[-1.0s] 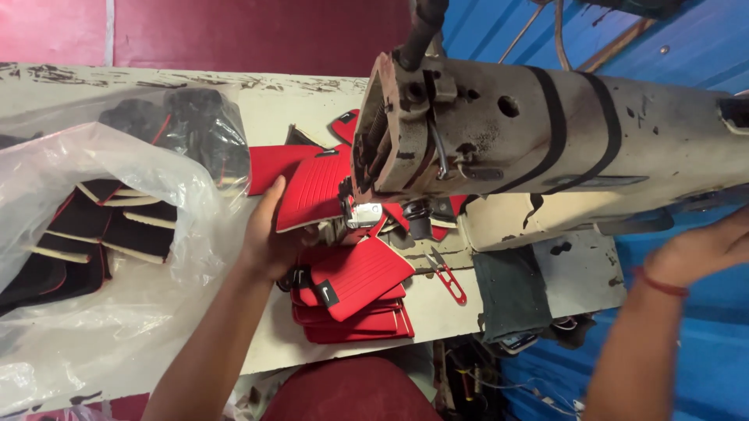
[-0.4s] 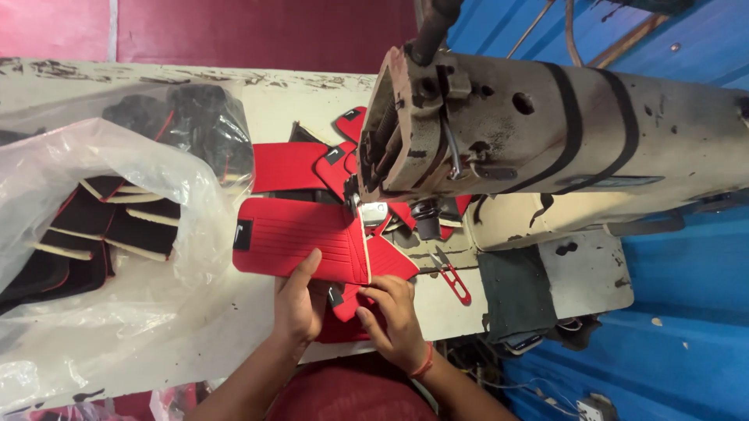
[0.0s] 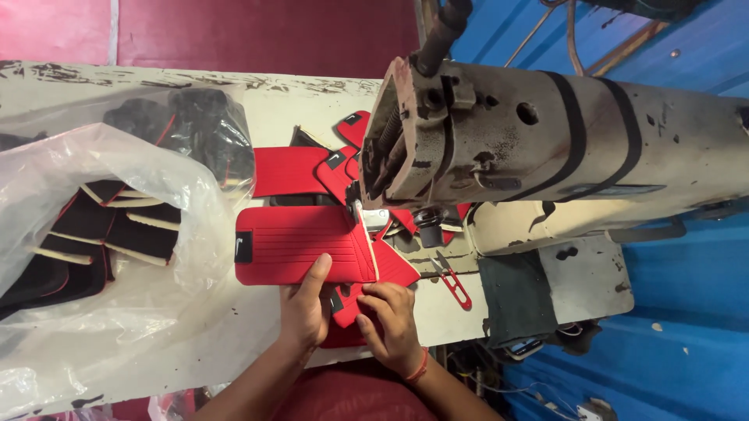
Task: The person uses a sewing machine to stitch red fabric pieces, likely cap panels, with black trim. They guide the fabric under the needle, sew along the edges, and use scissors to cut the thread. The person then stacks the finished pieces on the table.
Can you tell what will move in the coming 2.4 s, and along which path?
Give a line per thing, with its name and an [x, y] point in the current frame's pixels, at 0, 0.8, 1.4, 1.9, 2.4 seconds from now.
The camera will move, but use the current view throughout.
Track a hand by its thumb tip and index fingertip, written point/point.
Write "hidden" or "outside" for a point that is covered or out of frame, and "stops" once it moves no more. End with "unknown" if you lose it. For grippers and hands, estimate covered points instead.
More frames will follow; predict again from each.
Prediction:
red ribbed fabric panel with black logo label: [304, 244] [302, 216] [293, 202] [293, 194] [301, 195]
left hand: [322, 259]/[318, 243] [326, 225]/[325, 213] [321, 205]/[326, 202] [323, 200]/[328, 199] [337, 204]/[339, 200]
right hand: [359, 317]/[362, 297] [392, 299]/[402, 282] [594, 221]/[610, 224] [612, 237]/[636, 224] unknown

